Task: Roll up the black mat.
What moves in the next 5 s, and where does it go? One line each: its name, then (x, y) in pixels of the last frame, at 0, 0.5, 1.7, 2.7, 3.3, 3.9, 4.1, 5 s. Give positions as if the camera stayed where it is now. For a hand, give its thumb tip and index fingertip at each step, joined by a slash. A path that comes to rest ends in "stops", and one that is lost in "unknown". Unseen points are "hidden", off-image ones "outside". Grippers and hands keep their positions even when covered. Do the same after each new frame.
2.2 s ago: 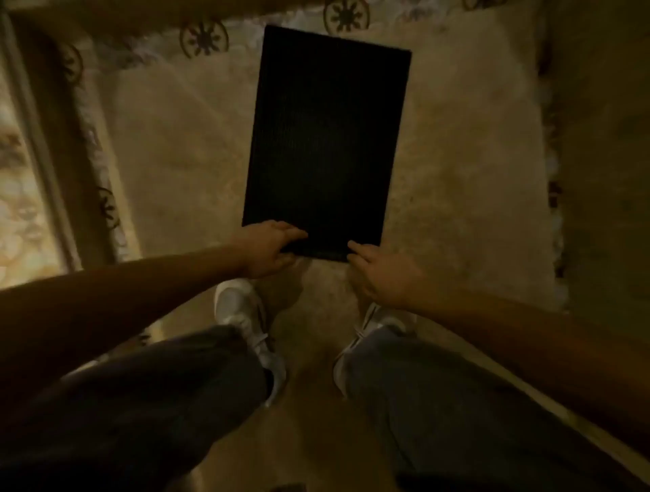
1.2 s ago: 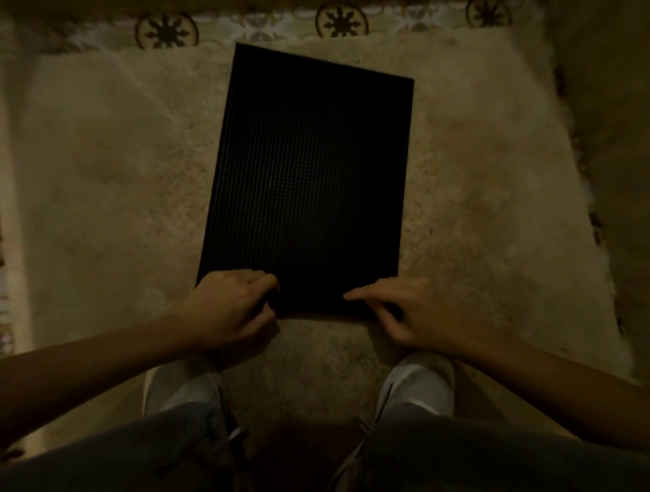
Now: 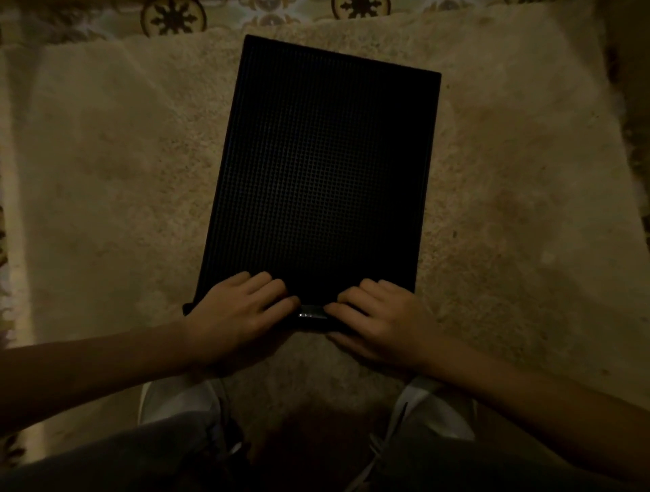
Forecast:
black rubber mat: (324, 186) (323, 182) (325, 172) (327, 168) (329, 162) (331, 158) (331, 155) (332, 146)
left hand: (277, 313)/(294, 295) (287, 307)/(293, 290) (301, 260)/(285, 263) (312, 244)/(289, 245) (312, 232)/(295, 227) (313, 221)/(291, 212) (314, 205)/(296, 205) (317, 179)/(300, 183)
right hand: (330, 323)/(335, 300) (333, 320)/(337, 293) (340, 274)/(351, 275) (332, 245)/(344, 254) (337, 224)/(348, 236) (342, 204)/(350, 219) (341, 201)/(354, 207) (342, 185)/(359, 192)

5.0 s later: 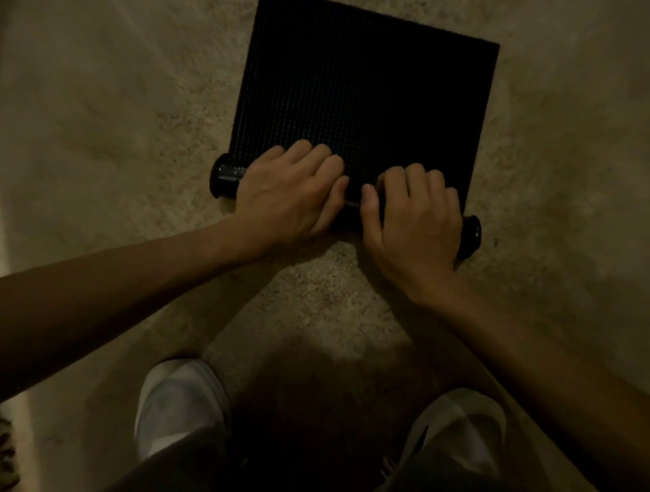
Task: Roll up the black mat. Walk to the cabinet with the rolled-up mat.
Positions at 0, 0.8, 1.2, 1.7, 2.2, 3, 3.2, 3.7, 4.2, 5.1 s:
black rubber mat: (361, 130) (364, 106) (366, 97) (371, 89) (376, 72) (378, 51) (377, 45) (381, 28) (387, 36) hidden
left hand: (344, 173)/(323, 176) (358, 123)/(336, 122) (365, 111)/(343, 113) (371, 111)/(342, 91) (363, 73)/(342, 48) (354, 34)/(330, 3) (356, 23)/outside (363, 61)/outside (338, 67)/outside unknown
right hand: (374, 181)/(391, 189) (393, 127)/(403, 141) (406, 117)/(417, 124) (416, 64)/(418, 107) (413, 40)/(417, 77) outside/(438, 45) (411, 9)/(425, 21) (385, 67)/(416, 23) (407, 83)/(433, 24) unknown

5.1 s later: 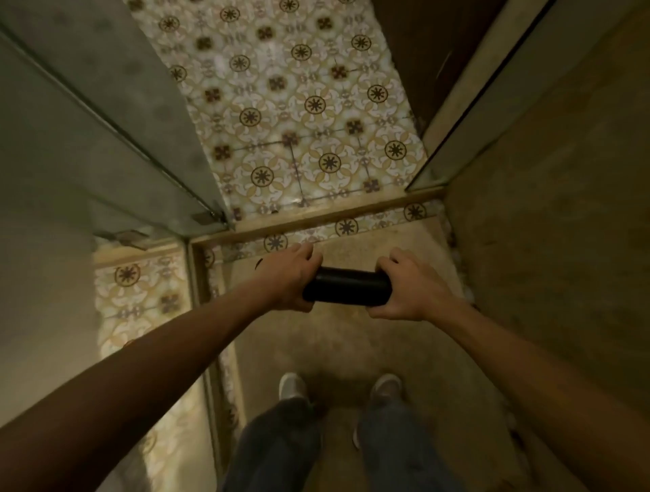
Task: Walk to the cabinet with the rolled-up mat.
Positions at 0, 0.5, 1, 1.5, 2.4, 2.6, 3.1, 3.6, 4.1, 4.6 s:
black rubber mat: (345, 286) (328, 352) (271, 309) (295, 107) outside outside outside outside outside outside
left hand: (310, 305)/(313, 266) (271, 398)/(268, 325) (195, 366)/(193, 274) (230, 158)/(232, 89) outside outside outside outside outside outside
right hand: (368, 312)/(380, 279) (368, 398)/(385, 334) (316, 374)/(344, 290) (332, 144)/(354, 96) outside outside outside outside outside outside

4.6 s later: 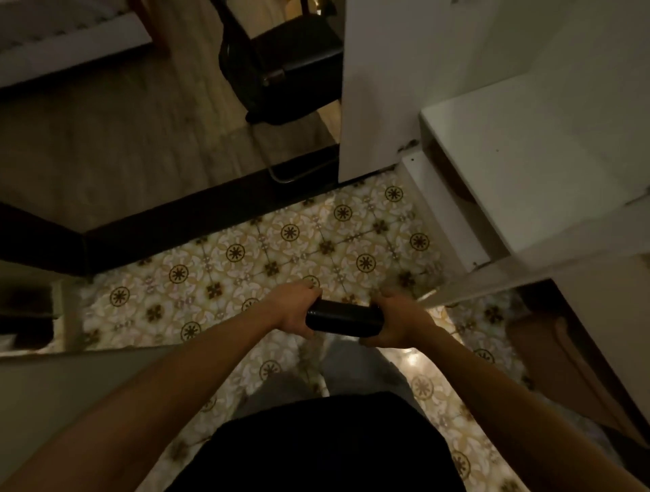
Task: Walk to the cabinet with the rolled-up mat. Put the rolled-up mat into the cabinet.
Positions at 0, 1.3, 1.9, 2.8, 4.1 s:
black rubber mat: (344, 318) (397, 189) (415, 185) (426, 177) (434, 176)
left hand: (314, 336)/(315, 305) (382, 185)/(393, 177) (403, 182)/(417, 173) (414, 173)/(431, 166) (418, 169)/(438, 162)
right hand: (360, 344)/(372, 315) (397, 193)/(407, 200) (412, 197)/(423, 188) (425, 191)/(440, 178) (437, 191)/(449, 175)

